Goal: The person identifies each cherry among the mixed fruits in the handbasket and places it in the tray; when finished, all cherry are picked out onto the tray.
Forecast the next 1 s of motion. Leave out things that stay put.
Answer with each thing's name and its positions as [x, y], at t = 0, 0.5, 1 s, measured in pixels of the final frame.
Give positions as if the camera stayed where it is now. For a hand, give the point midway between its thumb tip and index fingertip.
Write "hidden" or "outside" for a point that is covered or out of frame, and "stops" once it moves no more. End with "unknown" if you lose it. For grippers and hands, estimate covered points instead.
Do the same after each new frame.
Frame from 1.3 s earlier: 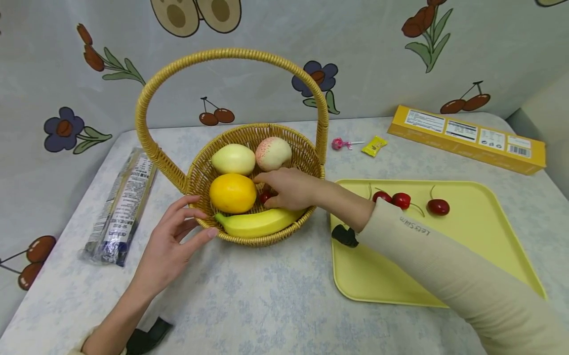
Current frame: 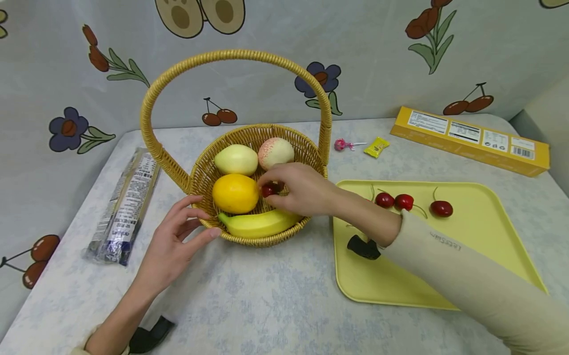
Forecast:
dark red cherry: [270, 189] [310, 205] [382, 222]
right hand: [266, 194] [307, 210] [381, 228]

